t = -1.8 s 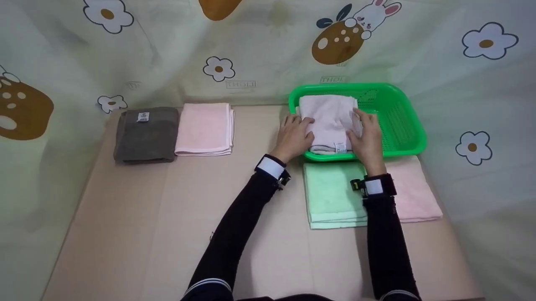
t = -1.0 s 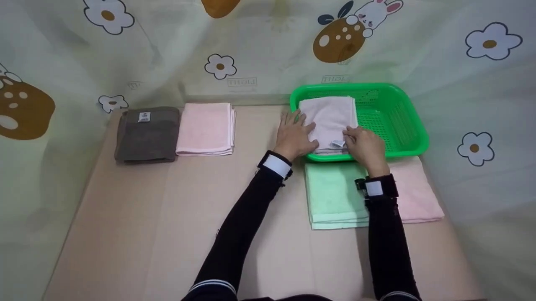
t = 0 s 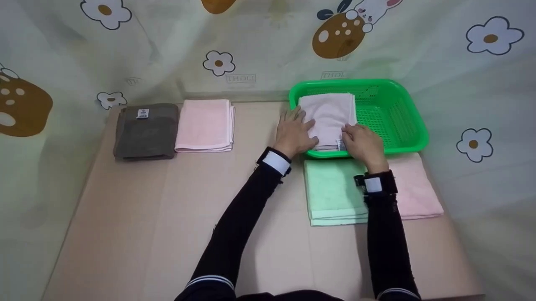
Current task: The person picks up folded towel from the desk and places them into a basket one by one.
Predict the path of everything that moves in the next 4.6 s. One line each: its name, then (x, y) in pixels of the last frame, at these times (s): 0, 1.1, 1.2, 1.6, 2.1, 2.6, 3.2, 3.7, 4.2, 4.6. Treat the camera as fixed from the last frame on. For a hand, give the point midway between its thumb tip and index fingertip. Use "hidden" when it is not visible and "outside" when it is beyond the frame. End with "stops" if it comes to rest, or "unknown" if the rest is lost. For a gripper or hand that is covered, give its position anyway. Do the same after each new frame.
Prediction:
pink folded towel: (205, 125) (205, 125) (205, 125) (208, 125) (236, 128) (262, 132) (265, 132) (264, 135) (265, 157) (266, 180)
left hand: (313, 130) (279, 110) (252, 102) (193, 121) (227, 128) (254, 132) (250, 131) (249, 136) (249, 160) (249, 183)

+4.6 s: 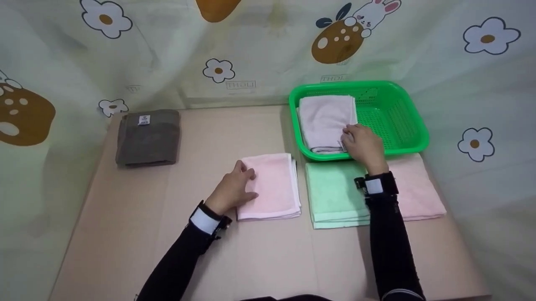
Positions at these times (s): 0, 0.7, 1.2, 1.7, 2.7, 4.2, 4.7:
pink folded towel: (269, 186) (267, 186) (266, 186) (266, 188) (283, 151) (379, 125) (381, 120)
left hand: (252, 189) (247, 181) (240, 182) (242, 187) (254, 151) (368, 136) (366, 139)
right hand: (341, 134) (304, 145) (281, 174) (274, 174) (299, 140) (393, 122) (364, 140)

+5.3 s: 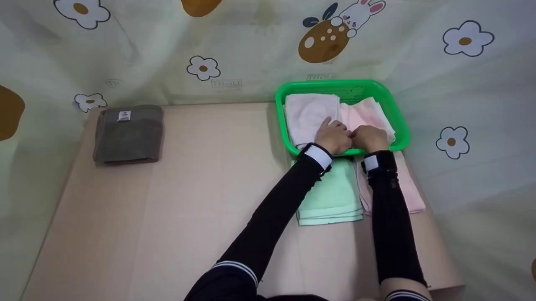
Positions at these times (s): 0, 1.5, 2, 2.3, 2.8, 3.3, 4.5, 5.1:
dark gray folded towel: (129, 134) (130, 134) (156, 134) (191, 134) (227, 134) (245, 140) (249, 178) (250, 180)
left hand: (349, 139) (110, 132) (136, 140) (169, 137) (209, 136) (228, 142) (226, 180) (233, 185)
right hand: (349, 144) (341, 139) (342, 139) (342, 139) (341, 139) (342, 140) (268, 171) (260, 174)

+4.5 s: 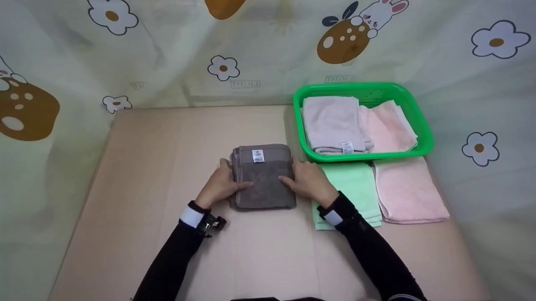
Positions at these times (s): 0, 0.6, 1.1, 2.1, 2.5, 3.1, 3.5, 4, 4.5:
dark gray folded towel: (263, 176) (264, 178) (278, 152) (393, 121) (392, 125) (387, 128) (388, 125) stops
left hand: (240, 177) (247, 183) (258, 164) (366, 117) (379, 127) (372, 140) (374, 138) (314, 140) (303, 150)
right hand: (282, 171) (274, 173) (291, 149) (414, 119) (411, 126) (383, 137) (381, 138) (382, 135) (383, 125)

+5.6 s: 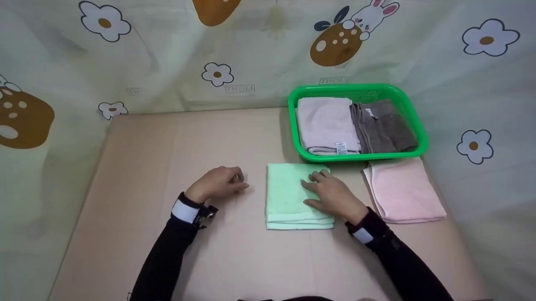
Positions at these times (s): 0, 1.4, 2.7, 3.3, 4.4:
mint green folded towel: (299, 196) (272, 196) (339, 130) (393, 121) (383, 125)
left hand: (242, 186) (244, 192) (307, 128) (373, 126) (368, 135)
right hand: (300, 194) (283, 184) (361, 127) (413, 123) (393, 132)

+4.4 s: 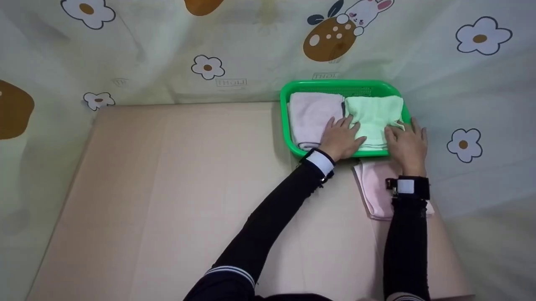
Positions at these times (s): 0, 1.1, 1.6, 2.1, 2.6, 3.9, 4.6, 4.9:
pink folded towel: (379, 191) (383, 186) (351, 190) (297, 194) (267, 194) (268, 182) (282, 169) (329, 161)
left hand: (360, 132) (289, 148) (287, 149) (249, 175) (248, 187) (246, 173) (263, 155) (310, 131)
right hand: (385, 129) (404, 180) (368, 186) (316, 185) (281, 182) (286, 171) (303, 155) (352, 129)

